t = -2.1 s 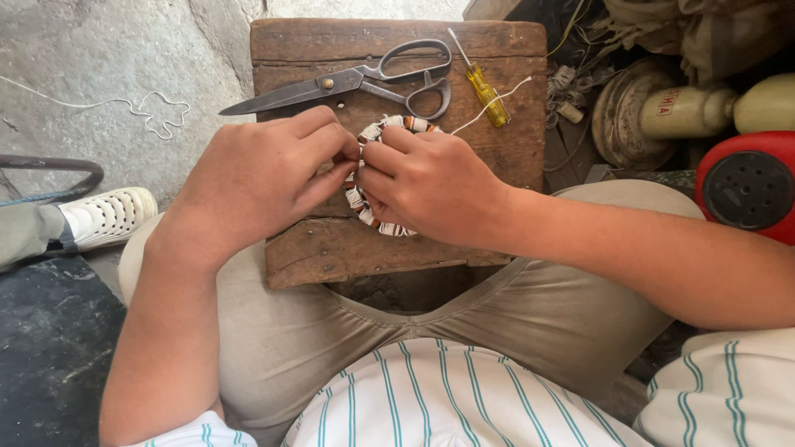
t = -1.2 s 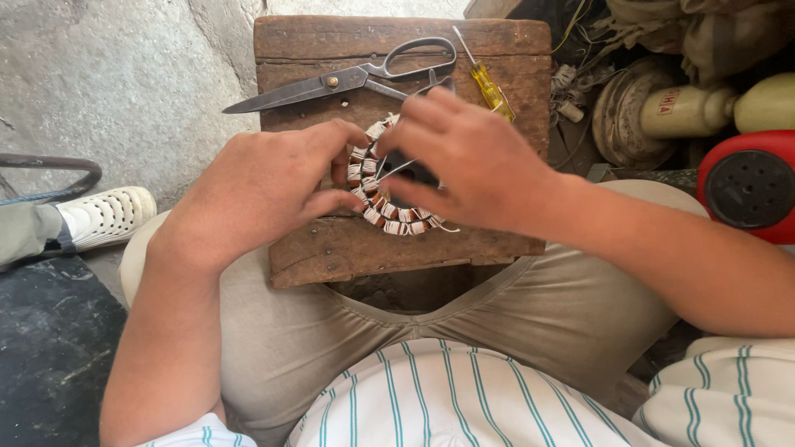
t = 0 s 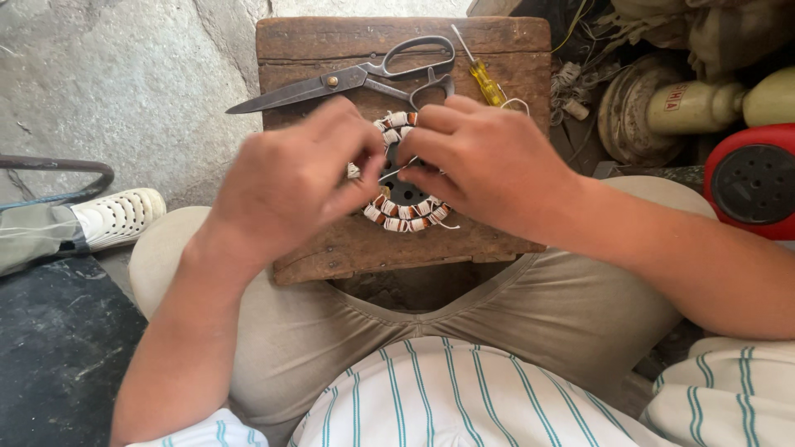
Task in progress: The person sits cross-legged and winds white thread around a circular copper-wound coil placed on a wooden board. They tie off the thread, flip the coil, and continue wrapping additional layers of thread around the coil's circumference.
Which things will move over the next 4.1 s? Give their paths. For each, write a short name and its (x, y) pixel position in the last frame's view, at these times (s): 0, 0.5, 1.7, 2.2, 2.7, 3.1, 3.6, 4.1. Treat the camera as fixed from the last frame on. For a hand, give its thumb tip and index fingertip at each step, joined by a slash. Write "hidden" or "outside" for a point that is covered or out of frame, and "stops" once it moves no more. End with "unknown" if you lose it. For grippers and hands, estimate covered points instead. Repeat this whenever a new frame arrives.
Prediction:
white thread: (397, 171) (478, 129) (412, 167) (483, 135) (378, 213) (463, 117) (392, 168) (485, 121)
left hand: (371, 163)/(357, 156) (360, 177)/(340, 159) (370, 177)/(355, 168) (353, 164)/(338, 151) (355, 174)/(335, 162) (362, 188)/(347, 173) (355, 180)/(355, 171) (362, 151)/(343, 141)
right hand: (404, 178)/(415, 156) (389, 183)/(394, 181) (437, 129)/(452, 107) (380, 193)/(391, 185) (386, 225)/(393, 214) (539, 63)/(561, 83) (410, 170)/(420, 149) (370, 197)/(382, 181)

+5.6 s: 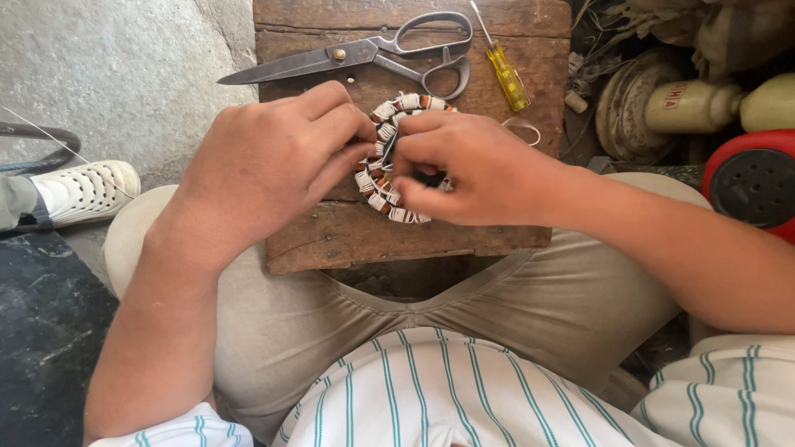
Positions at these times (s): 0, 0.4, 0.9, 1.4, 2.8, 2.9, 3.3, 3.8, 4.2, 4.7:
white thread: (515, 125) (514, 128) (480, 137) (471, 118) (486, 124) (485, 127) (399, 158) (386, 170) (488, 143) (454, 129)
left hand: (369, 150)/(348, 136) (368, 155)/(345, 141) (367, 163)/(348, 144) (371, 167)/(358, 154) (369, 167)/(352, 156) (371, 163)/(355, 153) (369, 108)/(351, 106) (371, 142)/(355, 127) (364, 170)/(351, 146) (397, 149)/(379, 136)
right hand: (401, 192)/(411, 180) (386, 212)/(389, 180) (604, 65)/(553, 136) (508, 83)/(526, 60) (584, 40)/(603, 41) (568, 39)/(592, 25) (393, 171)/(392, 139) (399, 212)/(434, 187) (666, 45)/(587, 121) (485, 99)/(497, 74)

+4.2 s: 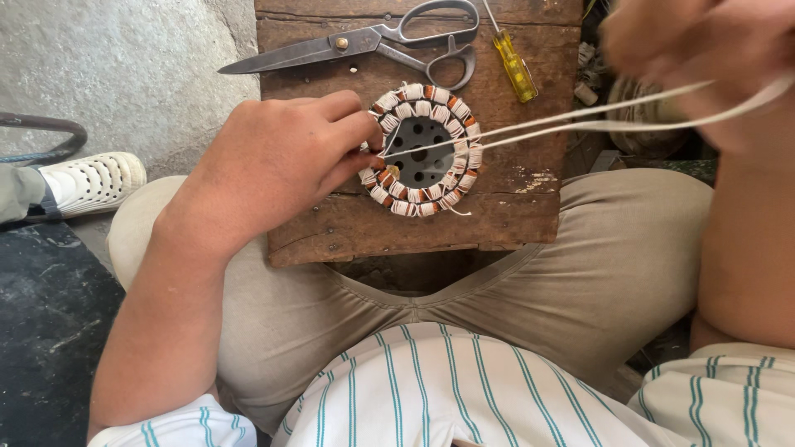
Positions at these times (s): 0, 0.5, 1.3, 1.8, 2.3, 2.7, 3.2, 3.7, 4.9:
white thread: (497, 134) (462, 120) (511, 100) (502, 109) (484, 113) (515, 82) (470, 152) (477, 156) (529, 147)
left hand: (371, 161)/(358, 137) (405, 139)/(387, 126) (378, 134)/(362, 122) (372, 153)/(352, 136) (398, 139)/(377, 132) (349, 60)/(339, 62) (376, 135)/(361, 122) (373, 128)/(361, 132) (367, 109)/(349, 100)
right hand: (682, 30)/(598, 112) (494, 89)/(507, 63) (382, 203)/(394, 171) (595, 83)/(642, 84) (513, 68)/(539, 38) (387, 176)/(384, 159) (532, 162)/(530, 152) (535, 97)/(559, 76) (370, 160)/(386, 140)

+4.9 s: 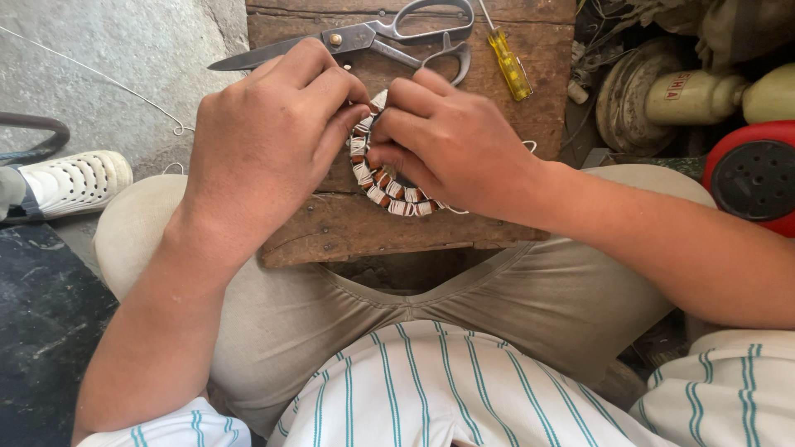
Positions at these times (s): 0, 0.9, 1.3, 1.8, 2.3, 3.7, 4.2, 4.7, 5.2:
white thread: (530, 147) (495, 183) (385, 149) (353, 169) (522, 149) (528, 236) (526, 243) (542, 223) (550, 243)
left hand: (366, 107)/(348, 98) (366, 143)/(358, 137) (384, 115)/(366, 99) (359, 116)/(343, 105) (366, 141)/(351, 129) (357, 116)/(346, 102) (357, 122)/(345, 107) (355, 122)/(353, 108) (351, 152)/(370, 137)

